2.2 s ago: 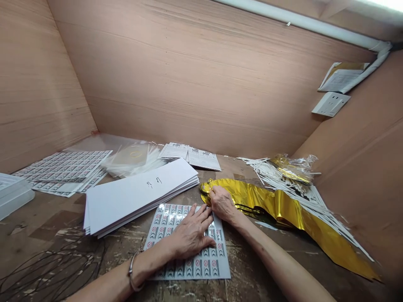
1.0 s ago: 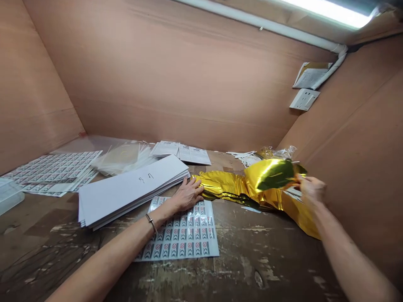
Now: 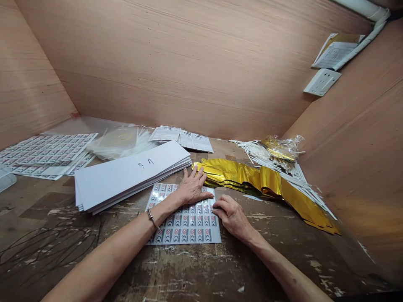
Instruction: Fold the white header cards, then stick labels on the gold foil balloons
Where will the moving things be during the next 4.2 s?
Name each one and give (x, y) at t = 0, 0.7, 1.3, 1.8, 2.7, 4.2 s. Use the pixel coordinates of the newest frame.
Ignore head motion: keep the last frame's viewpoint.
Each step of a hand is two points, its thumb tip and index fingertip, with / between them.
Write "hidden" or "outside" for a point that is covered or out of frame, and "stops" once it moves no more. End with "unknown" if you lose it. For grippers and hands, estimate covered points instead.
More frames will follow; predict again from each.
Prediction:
small CE label sticker: (213, 206) (211, 203) (215, 178) (203, 162) (202, 162) hidden
right hand: (215, 209)/(213, 211) (215, 204)/(212, 208) (215, 178)/(218, 178) (203, 162)/(206, 161) (204, 163)/(204, 162) (200, 173)/(202, 173)

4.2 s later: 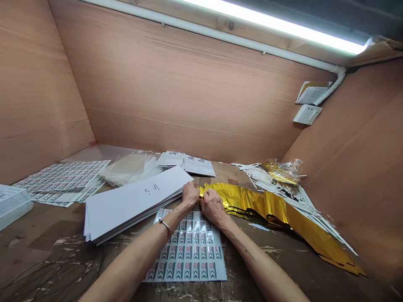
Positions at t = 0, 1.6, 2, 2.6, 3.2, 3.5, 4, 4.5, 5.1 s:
gold foil balloon: (236, 196) (247, 185) (315, 230) (319, 237) stops
small CE label sticker: hidden hidden hidden (218, 248) (218, 241) (219, 238) (217, 198) (205, 187) (203, 187)
left hand: (198, 191)/(200, 191) (205, 191)/(206, 193) (204, 188)/(203, 189) (221, 225)/(216, 225) (219, 224)/(215, 225) (219, 224)/(215, 224) (216, 224)/(214, 226) (213, 231)/(212, 232) (214, 231)/(212, 233)
right hand: (204, 199)/(205, 199) (256, 180)/(258, 187) (334, 227)/(339, 233) (221, 254)/(219, 255) (221, 246)/(219, 251) (223, 248)/(220, 251) (219, 202)/(220, 199) (210, 190)/(208, 187) (206, 190)/(204, 189)

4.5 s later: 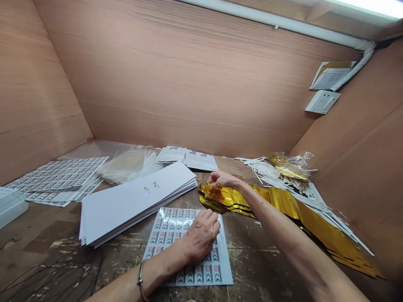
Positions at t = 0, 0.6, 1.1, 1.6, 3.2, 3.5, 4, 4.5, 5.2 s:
gold foil balloon: (239, 196) (239, 196) (243, 194) (247, 196) (334, 237) stops
small CE label sticker: hidden hidden hidden hidden hidden (212, 218) (212, 218) (211, 221) (211, 206)
left hand: (217, 231)/(216, 232) (218, 231)/(216, 233) (201, 185)/(199, 189) unknown
right hand: (213, 187)/(211, 184) (209, 186)/(206, 186) (205, 200)/(207, 195) (208, 197)/(208, 196) (287, 210)/(283, 209) (221, 222)/(220, 226) (218, 218)/(217, 222) (215, 227)/(214, 227) (216, 217)/(213, 219)

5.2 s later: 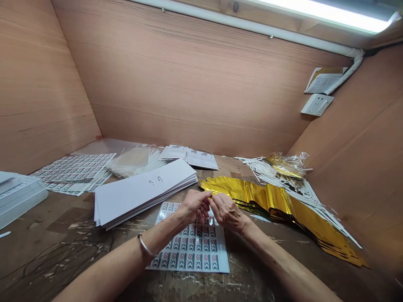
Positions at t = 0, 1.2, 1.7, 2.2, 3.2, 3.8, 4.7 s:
small CE label sticker: (210, 197) (213, 180) (212, 179) hidden hidden hidden hidden
left hand: (214, 191)/(210, 204) (199, 193)/(200, 197) (202, 197)/(203, 201) (205, 192)/(207, 199) (197, 183)/(200, 184) (202, 192)/(210, 189) (197, 194)/(204, 190)
right hand: (213, 207)/(211, 209) (214, 181)/(214, 182) (211, 183)/(210, 182) unknown

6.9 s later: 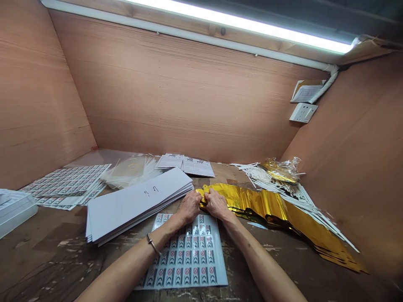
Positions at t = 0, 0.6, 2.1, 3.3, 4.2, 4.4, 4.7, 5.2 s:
gold foil balloon: (236, 196) (235, 197) (306, 221) (315, 232) stops
small CE label sticker: hidden hidden hidden (209, 227) (207, 222) (212, 212) (210, 190) (204, 188)
left hand: (198, 201)/(202, 201) (197, 188)/(198, 189) (200, 189)/(199, 191) (205, 217)/(202, 218) stops
right hand: (207, 199)/(205, 199) (202, 199)/(204, 198) (315, 211)/(315, 211) (211, 226)/(211, 229) (212, 228)/(208, 229) (215, 213)/(214, 211) (210, 192)/(210, 189) (208, 189)/(205, 186)

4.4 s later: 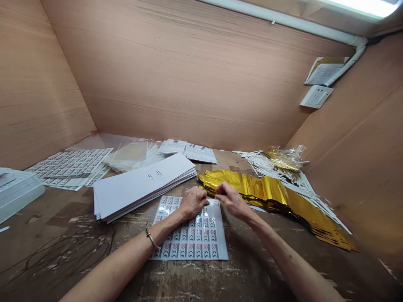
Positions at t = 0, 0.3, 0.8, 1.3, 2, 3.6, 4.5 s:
gold foil balloon: (236, 180) (236, 180) (236, 180) (236, 180) (237, 182) (303, 206) (315, 215)
small CE label sticker: (215, 195) (212, 176) (207, 173) (206, 173) hidden hidden hidden
left hand: (208, 202)/(205, 202) (209, 202)/(205, 202) (208, 202)/(204, 202) (208, 201)/(205, 202) (198, 178)/(198, 177) (209, 203)/(209, 203) (212, 229)/(213, 216)
right hand: (218, 196)/(217, 195) (213, 177)/(213, 175) (210, 175)/(208, 172) (211, 175)/(208, 173) (202, 189)/(204, 185) (312, 200)/(314, 206) (212, 201)/(211, 203)

